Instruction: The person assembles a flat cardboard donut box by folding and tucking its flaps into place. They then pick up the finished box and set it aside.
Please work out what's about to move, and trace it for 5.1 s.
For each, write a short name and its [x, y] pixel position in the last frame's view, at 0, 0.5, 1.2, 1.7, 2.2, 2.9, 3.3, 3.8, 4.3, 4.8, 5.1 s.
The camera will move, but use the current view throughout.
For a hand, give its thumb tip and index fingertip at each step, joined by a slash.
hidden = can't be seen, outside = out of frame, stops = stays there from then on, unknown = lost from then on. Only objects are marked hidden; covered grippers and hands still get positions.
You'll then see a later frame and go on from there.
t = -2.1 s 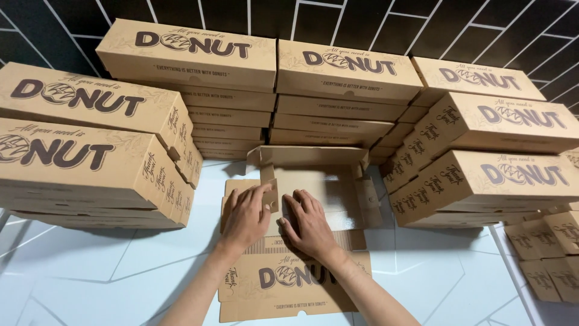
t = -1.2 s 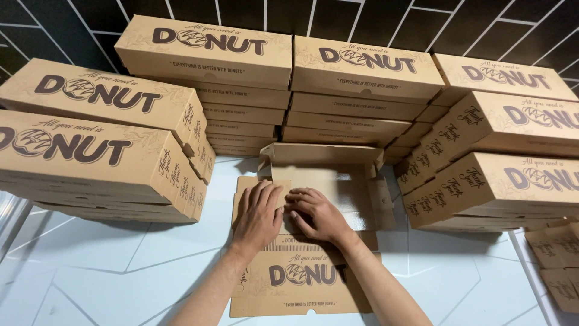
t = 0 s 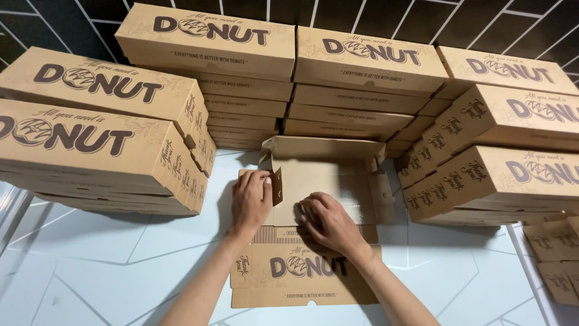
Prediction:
partly folded cardboard donut box: [327, 181] [326, 177] [317, 176] stops
left hand: [268, 179]/[269, 175] [272, 163]/[274, 165] [255, 182]/[250, 160] [268, 215]/[258, 199] [278, 210]/[271, 197] [282, 210]/[282, 204] [279, 209]/[281, 202] [279, 209]/[279, 206] [277, 208]/[280, 198] [274, 209]/[281, 202] [285, 215]/[282, 196]
right hand: [304, 219]/[302, 203] [304, 221]/[300, 201] [301, 206]/[309, 200] [301, 209]/[309, 201] [294, 211]/[288, 194] [293, 217]/[287, 191] [295, 223]/[289, 213] [291, 219]/[286, 202] [289, 224]/[285, 211] [292, 227]/[289, 220] [337, 195]/[344, 163]

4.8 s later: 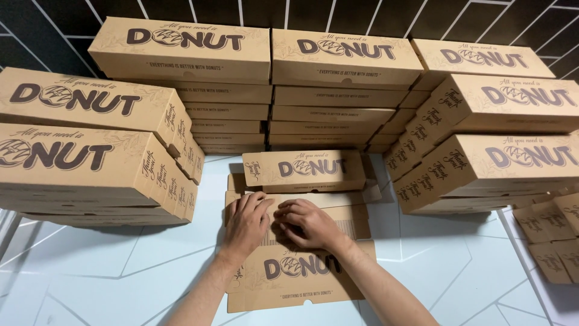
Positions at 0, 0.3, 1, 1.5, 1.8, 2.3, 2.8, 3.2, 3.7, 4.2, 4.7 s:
partly folded cardboard donut box: [304, 177] [302, 178] [307, 177] [297, 195] [282, 206] [278, 207] [278, 211] [279, 207] [287, 210] stops
left hand: [264, 211]/[271, 204] [275, 216]/[271, 198] [265, 212]/[275, 198] [358, 199]/[340, 176] [349, 179]/[342, 187] [332, 189]/[334, 195] [334, 190]/[340, 188] [333, 190]/[339, 187] [334, 192]/[335, 187] [330, 192]/[327, 197] [338, 184]/[324, 189]
right hand: [282, 228]/[279, 222] [324, 192]/[329, 161] [372, 171]/[376, 177] [365, 168]/[367, 144] [352, 189]/[350, 169] [348, 190]/[341, 185] [348, 190]/[344, 182] [339, 200]/[336, 179] [340, 207]/[336, 186] [337, 205]/[343, 170] [336, 213]/[338, 171]

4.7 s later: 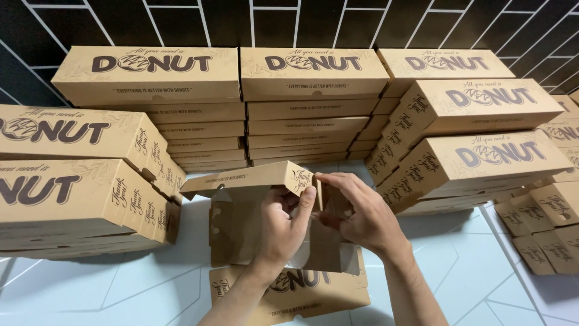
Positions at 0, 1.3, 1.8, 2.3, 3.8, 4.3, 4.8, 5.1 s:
partly folded cardboard donut box: [271, 214] [272, 218] [269, 220] [269, 220] [278, 213] [277, 210] [274, 199] [277, 199]
left hand: [317, 188]/[306, 194] [331, 200]/[325, 192] [321, 199]/[317, 197] [307, 187]/[310, 194] [285, 180]/[295, 180] [329, 198]/[310, 182] [300, 186]/[301, 196] [310, 187]/[305, 217]
right hand: [320, 216]/[318, 176] [342, 184]/[334, 179] [340, 188]/[331, 178] [327, 199]/[319, 175] [333, 216]/[335, 176] [337, 216]/[326, 183] [344, 196]/[345, 198] [342, 189]/[344, 194]

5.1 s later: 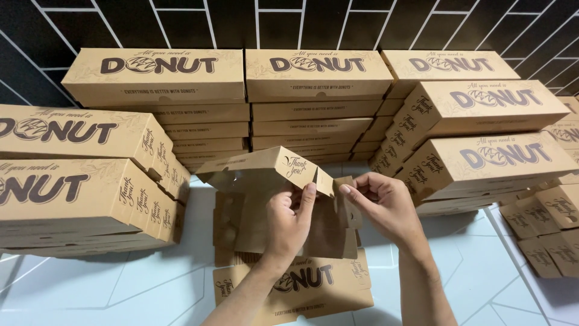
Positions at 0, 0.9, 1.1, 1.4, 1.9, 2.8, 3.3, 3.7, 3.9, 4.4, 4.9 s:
partly folded cardboard donut box: [279, 199] [267, 199] [270, 195] [270, 198] [272, 199] [257, 196] [264, 195] [270, 194] [270, 192] [275, 193] [277, 187]
left hand: [311, 187]/[306, 217] [325, 197]/[306, 178] [319, 195]/[318, 183] [317, 188]/[294, 172] [330, 201]/[322, 178] [328, 201]/[313, 174] [324, 199]/[318, 182] [331, 201]/[318, 169] [334, 203]/[314, 168] [342, 213]/[345, 211] [310, 191]/[317, 194]
right hand: [343, 190]/[345, 194] [335, 202]/[332, 192] [336, 204]/[333, 194] [330, 213]/[328, 200] [335, 192]/[330, 185] [331, 196]/[329, 182] [330, 192]/[336, 159] [339, 181]/[332, 161] [334, 188]/[331, 158] [335, 198]/[334, 164] [339, 202]/[343, 168]

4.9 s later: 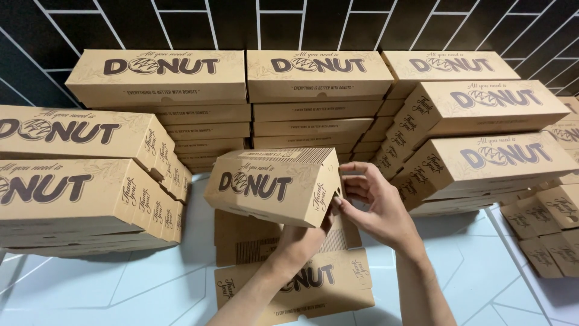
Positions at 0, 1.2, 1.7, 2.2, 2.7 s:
left hand: [308, 192]/[316, 195] [332, 200]/[316, 179] [335, 198]/[320, 181] [330, 196]/[312, 174] [329, 200]/[307, 171]
right hand: [337, 202]/[342, 169] [336, 191]/[328, 187] [334, 190]/[330, 183] [336, 197]/[329, 185] [334, 200]/[326, 188]

